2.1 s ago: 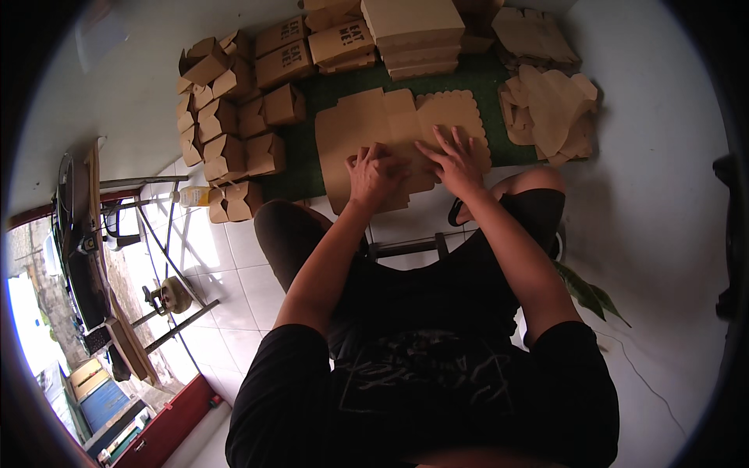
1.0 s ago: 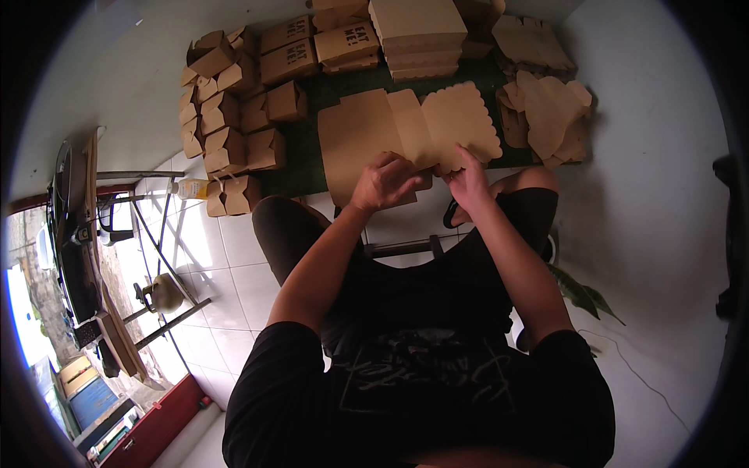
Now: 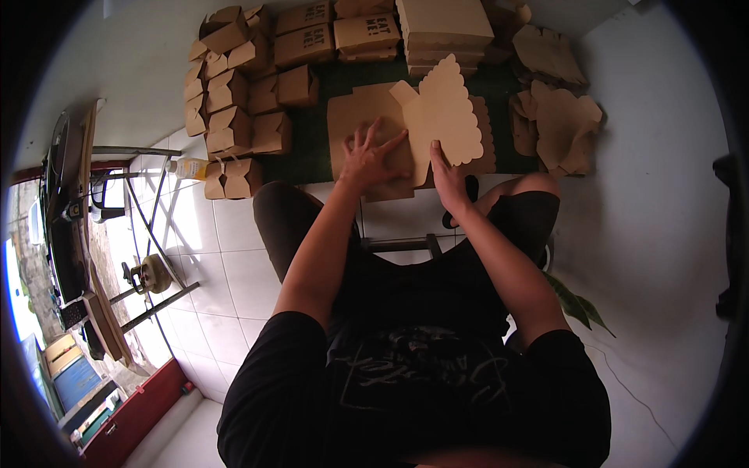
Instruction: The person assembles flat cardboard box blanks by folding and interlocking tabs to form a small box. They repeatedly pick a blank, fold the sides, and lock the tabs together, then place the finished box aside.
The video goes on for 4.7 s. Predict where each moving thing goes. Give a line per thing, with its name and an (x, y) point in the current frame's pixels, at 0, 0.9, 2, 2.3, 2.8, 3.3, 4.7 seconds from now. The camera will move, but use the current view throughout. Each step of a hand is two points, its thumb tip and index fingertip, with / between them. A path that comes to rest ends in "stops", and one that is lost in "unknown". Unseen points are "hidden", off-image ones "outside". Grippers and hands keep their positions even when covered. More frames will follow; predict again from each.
left hand: (408, 178)/(405, 133) (369, 153)/(327, 142) (350, 148)/(330, 134) (347, 144)/(331, 134) (335, 155)/(329, 153) (328, 149)/(322, 157) (359, 128)/(357, 113)
right hand: (435, 142)/(433, 138) (438, 141)/(454, 116) (389, 160)/(384, 132) (384, 207)/(369, 174) (389, 201)/(374, 177) (392, 176)/(391, 169) (373, 132)/(369, 111)

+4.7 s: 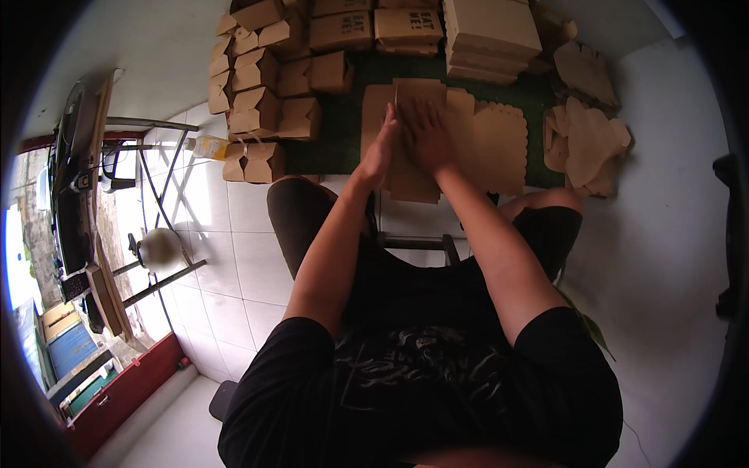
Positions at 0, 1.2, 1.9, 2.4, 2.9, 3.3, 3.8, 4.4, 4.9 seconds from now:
left hand: (392, 123)/(389, 107) (418, 139)/(411, 108) (423, 141)/(412, 111) (410, 164)/(403, 139) (403, 191)/(398, 167) (399, 197)/(397, 170) (399, 196)/(397, 171) (400, 195)/(398, 169) (424, 155)/(396, 120)
right hand: (404, 128)/(401, 106) (441, 154)/(431, 133) (417, 126)/(413, 105) (412, 124)/(404, 101) (402, 126)/(404, 100) (391, 127)/(403, 100) (394, 142)/(397, 119) (397, 115)/(398, 97) (434, 145)/(438, 120)

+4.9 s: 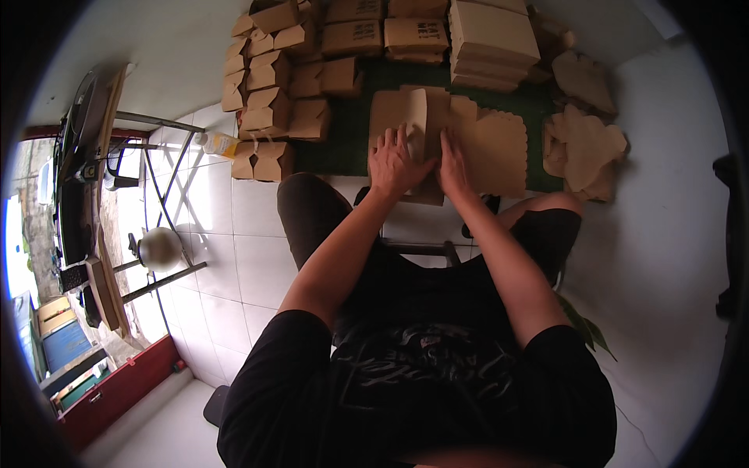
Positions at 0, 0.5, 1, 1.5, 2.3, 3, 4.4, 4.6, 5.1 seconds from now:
left hand: (428, 159)/(403, 125) (387, 130)/(377, 109) (387, 126)/(378, 101) (389, 126)/(380, 103) (381, 119)/(381, 95) (377, 118)/(382, 103) (381, 142)/(379, 121) (380, 143)/(379, 121) (369, 143)/(375, 118)
right hand: (437, 151)/(442, 127) (442, 161)/(441, 134) (446, 160)/(441, 141) (402, 194)/(402, 150) (403, 194)/(395, 173) (401, 119)/(401, 107) (406, 135)/(399, 121) (405, 135)/(397, 122) (409, 133)/(404, 115)

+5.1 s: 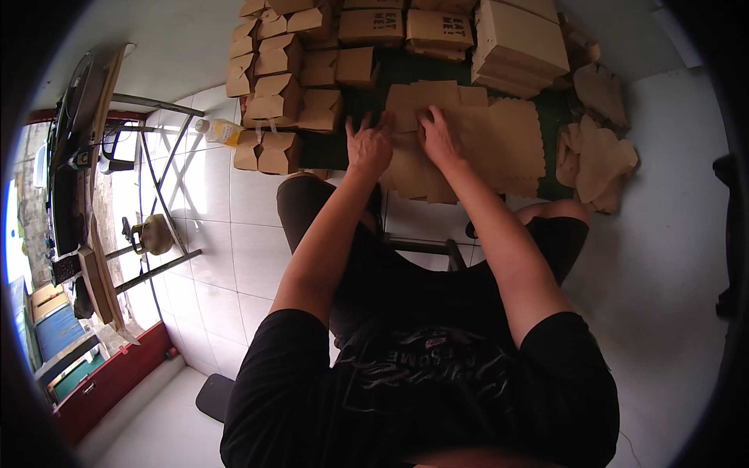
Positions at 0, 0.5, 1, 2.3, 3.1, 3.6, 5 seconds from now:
left hand: (380, 138)/(388, 112) (384, 125)/(382, 105) (400, 196)/(407, 158) (400, 193)/(405, 163) (400, 170)/(392, 163) (401, 170)/(391, 148) (394, 174)/(396, 149)
right hand: (422, 130)/(418, 110) (431, 137)/(434, 116) (423, 180)/(419, 153) (420, 201)/(412, 162) (419, 167)/(421, 150) (409, 166)/(418, 135) (414, 170)/(415, 135)

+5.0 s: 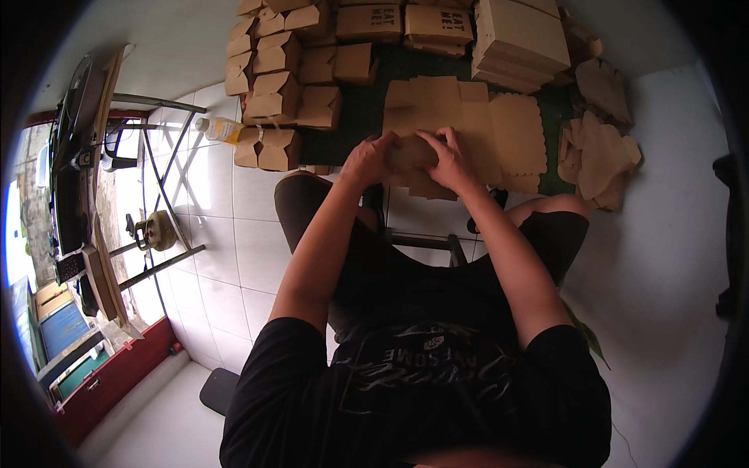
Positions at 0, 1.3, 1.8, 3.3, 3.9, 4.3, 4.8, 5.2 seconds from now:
scalloped brown cardboard box blank: (459, 135) (458, 135) (461, 141) (467, 153) stops
left hand: (395, 170)/(396, 145) (399, 132)/(398, 113) (408, 174)/(410, 104) (420, 160)/(431, 110) (425, 146)/(432, 107) (426, 147)/(435, 113) (425, 146)/(439, 119) (423, 152)/(440, 119)
right hand: (415, 165)/(416, 130) (440, 142)/(431, 126) (432, 124)/(424, 78) (470, 130)/(460, 107) (472, 125)/(470, 109) (473, 138)/(461, 114) (462, 137)/(460, 117) (443, 139)/(445, 114)

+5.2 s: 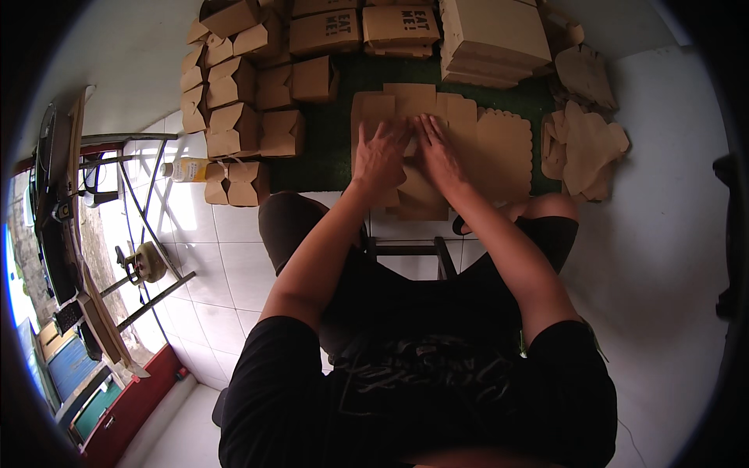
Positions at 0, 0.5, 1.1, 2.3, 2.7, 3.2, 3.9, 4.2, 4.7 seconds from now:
left hand: (397, 163)/(412, 127) (395, 165)/(408, 123) (389, 161)/(403, 123) (397, 162)/(404, 120) (396, 161)/(404, 121) (394, 160)/(402, 122) (399, 142)/(402, 113) (395, 120)/(385, 117) (392, 173)/(396, 140)
right hand: (417, 146)/(416, 119) (420, 142)/(421, 118) (435, 147)/(445, 121) (407, 152)/(425, 121) (402, 155)/(422, 124) (406, 153)/(425, 125) (439, 144)/(438, 111) (450, 127)/(466, 104) (435, 218)/(422, 180)

